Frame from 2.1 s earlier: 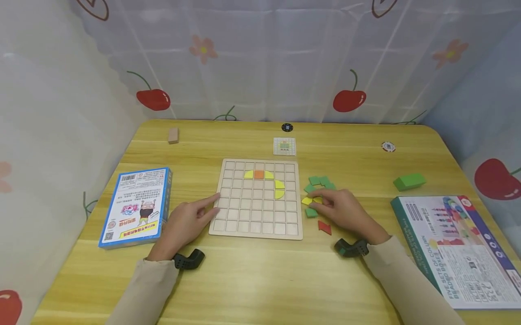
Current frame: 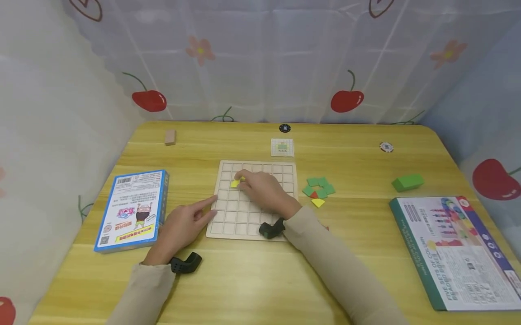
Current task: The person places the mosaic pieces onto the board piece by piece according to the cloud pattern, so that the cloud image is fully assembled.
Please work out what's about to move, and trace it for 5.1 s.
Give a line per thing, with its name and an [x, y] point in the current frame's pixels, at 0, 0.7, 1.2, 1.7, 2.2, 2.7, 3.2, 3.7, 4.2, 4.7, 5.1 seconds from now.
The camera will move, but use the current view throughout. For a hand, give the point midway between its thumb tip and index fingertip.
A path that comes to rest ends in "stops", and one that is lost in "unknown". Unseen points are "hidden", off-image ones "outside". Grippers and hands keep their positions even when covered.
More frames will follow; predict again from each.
yellow quarter-circle tile: [317, 202] [317, 202] [317, 202] [317, 202] [318, 202] [319, 202] [319, 208] [322, 221] [322, 220] [292, 215] [240, 199]
right hand: [239, 181] [238, 183] [268, 172] [317, 198] [322, 206] [322, 203] [322, 205] [332, 219] [327, 222] [296, 218] [245, 202]

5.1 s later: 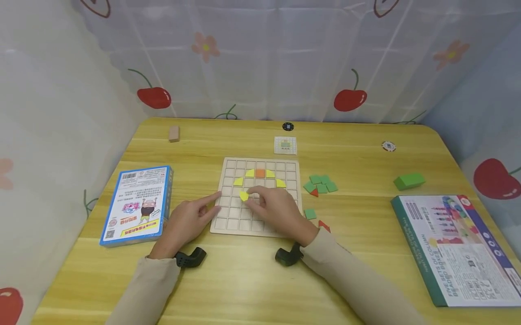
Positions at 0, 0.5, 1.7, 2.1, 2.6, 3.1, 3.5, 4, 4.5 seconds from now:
green square tile: [310, 214] [310, 214] [310, 214] [310, 214] [310, 214] [310, 214] [310, 214] [311, 211] [275, 195]
right hand: [249, 199] [241, 191] [241, 196] [241, 192] [245, 187] [297, 202] [313, 215] [314, 211] [279, 197]

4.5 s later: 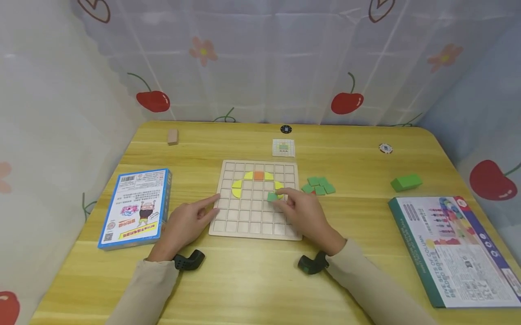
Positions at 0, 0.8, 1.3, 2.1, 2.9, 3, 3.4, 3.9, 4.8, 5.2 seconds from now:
green square tile: [273, 197] [247, 183] stops
green square tile: [329, 189] [329, 189] [329, 189] [329, 189] [330, 188] [330, 186] [288, 184] [260, 184] stops
right hand: [277, 198] [251, 183] [251, 185] [333, 184] [334, 189] [332, 186] [290, 185] [262, 185] [272, 181] [316, 179]

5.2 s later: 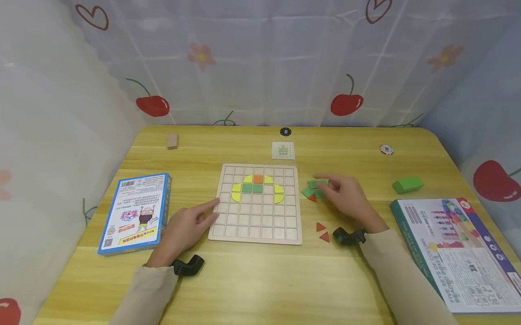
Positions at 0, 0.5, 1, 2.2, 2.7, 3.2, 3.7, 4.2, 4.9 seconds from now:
green square tile: [322, 182] [322, 182] [324, 182] [268, 188] stops
green square tile: [319, 193] [319, 193] [319, 193] [319, 193] [319, 193] [319, 193] [319, 193] [320, 194] [274, 196]
right hand: [316, 182] [327, 184] [328, 182] [273, 187] [273, 188] [292, 186] [325, 194] [324, 195] [277, 198]

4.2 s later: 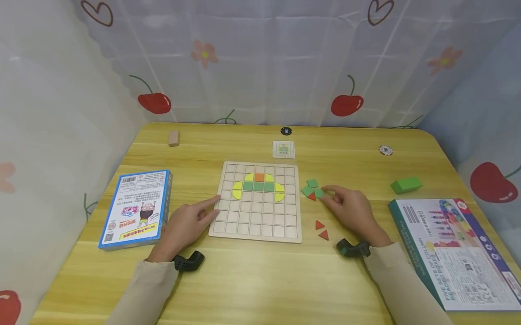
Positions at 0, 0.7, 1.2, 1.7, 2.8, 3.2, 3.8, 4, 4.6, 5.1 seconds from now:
green square tile: [319, 193] [274, 194] [269, 196] stops
green square tile: [313, 183] [313, 183] [313, 183] [313, 183] [303, 175] [261, 192] [258, 195] stops
right hand: [324, 194] [277, 196] [273, 196] [286, 188] [305, 178] [266, 192] [275, 189] [296, 186] [309, 194] [309, 192]

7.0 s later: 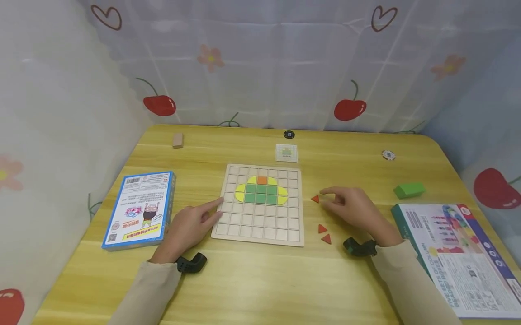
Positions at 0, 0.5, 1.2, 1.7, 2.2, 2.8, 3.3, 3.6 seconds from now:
red triangle tile: [316, 199] [316, 198] [254, 207] [247, 209] stops
red triangle tile: [322, 228] [322, 228] [322, 228] [322, 228] [322, 227] [323, 225] [311, 222] [267, 222]
right hand: [322, 200] [319, 201] [258, 208] [251, 209] [294, 215] [322, 228] [310, 225] [269, 223]

